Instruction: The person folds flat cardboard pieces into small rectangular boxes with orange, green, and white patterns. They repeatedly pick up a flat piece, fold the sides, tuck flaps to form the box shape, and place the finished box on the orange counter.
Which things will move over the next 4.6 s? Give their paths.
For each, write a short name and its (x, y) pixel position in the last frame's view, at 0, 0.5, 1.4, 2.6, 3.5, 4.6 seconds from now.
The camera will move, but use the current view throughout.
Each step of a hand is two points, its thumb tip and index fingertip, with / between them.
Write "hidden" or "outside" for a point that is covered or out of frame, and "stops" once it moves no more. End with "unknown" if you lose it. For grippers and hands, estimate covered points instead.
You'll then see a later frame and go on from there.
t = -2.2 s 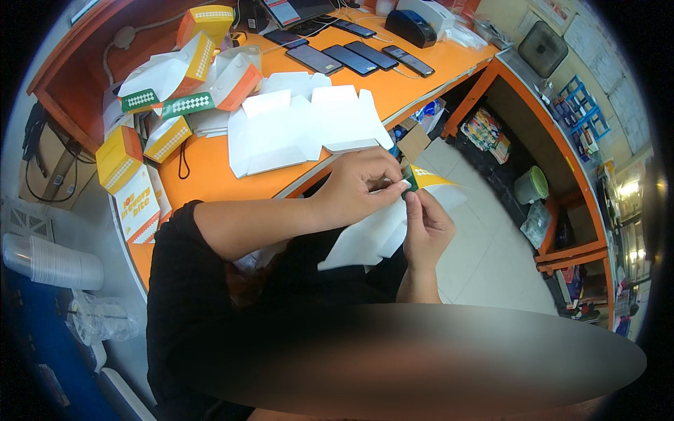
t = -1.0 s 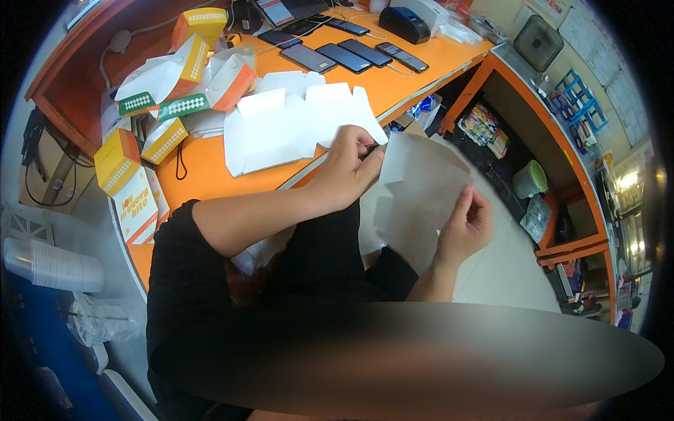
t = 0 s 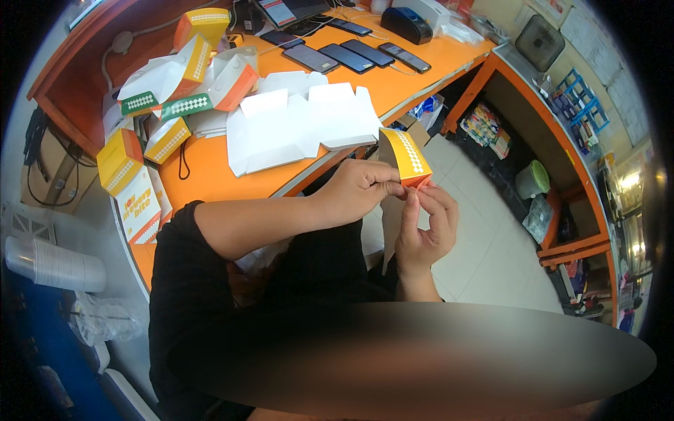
orange, green and white cardboard box: (398, 189) (400, 172) (442, 176) (431, 213) (411, 179) (342, 174)
left hand: (400, 188)/(403, 189) (402, 188)/(409, 176) (390, 216)/(412, 190) (397, 201)/(410, 190) (385, 169)/(371, 175) (381, 204)/(388, 179)
right hand: (405, 197)/(415, 196) (403, 194)/(407, 182) (421, 195)/(418, 183) (409, 196)/(414, 183) (440, 184)/(441, 172) (404, 205)/(414, 202)

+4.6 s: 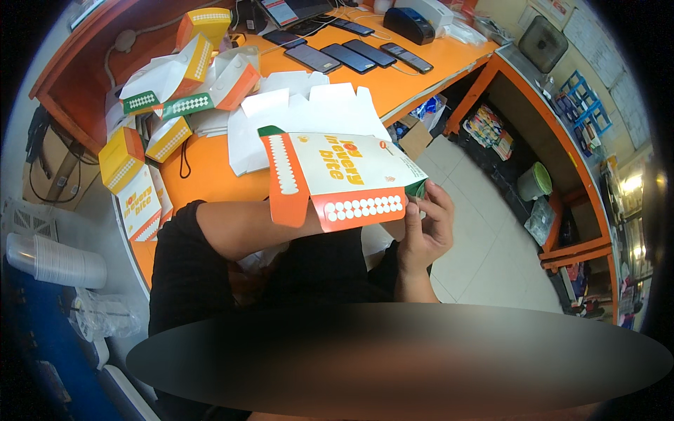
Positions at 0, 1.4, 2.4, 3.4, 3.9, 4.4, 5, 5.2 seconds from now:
orange, green and white cardboard box: (342, 174) (378, 213) (375, 198) (410, 199) (398, 217) (390, 228) (396, 214) (384, 217)
left hand: (381, 204)/(389, 179) (400, 195)/(405, 189) (403, 225)/(412, 214) (402, 215)/(406, 208) (396, 199)/(396, 180) (402, 207)/(405, 171) (393, 208)/(409, 170) (389, 187)/(403, 162)
right hand: (404, 205)/(414, 202) (408, 201)/(415, 204) (401, 207)/(414, 180) (429, 194)/(421, 190) (403, 203)/(403, 202) (408, 207)/(413, 198) (400, 210)/(391, 203) (401, 209)/(393, 199)

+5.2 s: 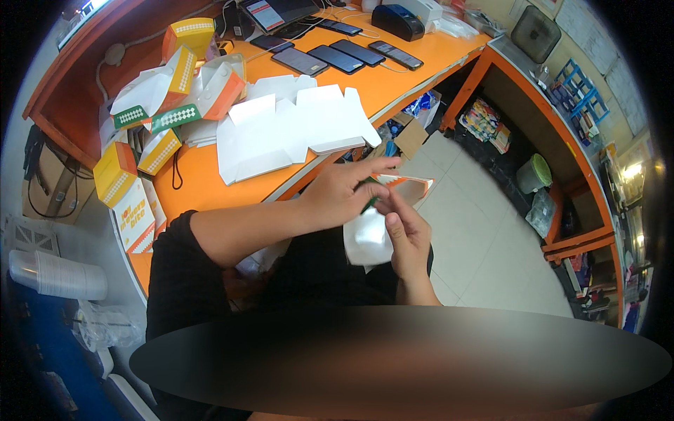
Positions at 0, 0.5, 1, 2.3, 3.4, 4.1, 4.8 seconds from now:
orange, green and white cardboard box: (377, 219) (351, 251) (412, 170) (179, 52) (173, 74) stops
orange, green and white cardboard box: (294, 131) (294, 131) (294, 131) (294, 131) (263, 108) (389, 183) (389, 197)
left hand: (378, 189)/(392, 162) (386, 196)/(383, 194) (382, 227)/(375, 127) (132, 45)/(125, 38) (319, 164)/(299, 159) (376, 220)/(390, 163) (367, 173)/(366, 170)
right hand: (391, 212)/(384, 201) (415, 214)/(408, 228) (419, 193)/(476, 185) (335, 125)/(330, 106) (297, 103)/(286, 93) (375, 184)/(389, 167) (382, 190)/(384, 181)

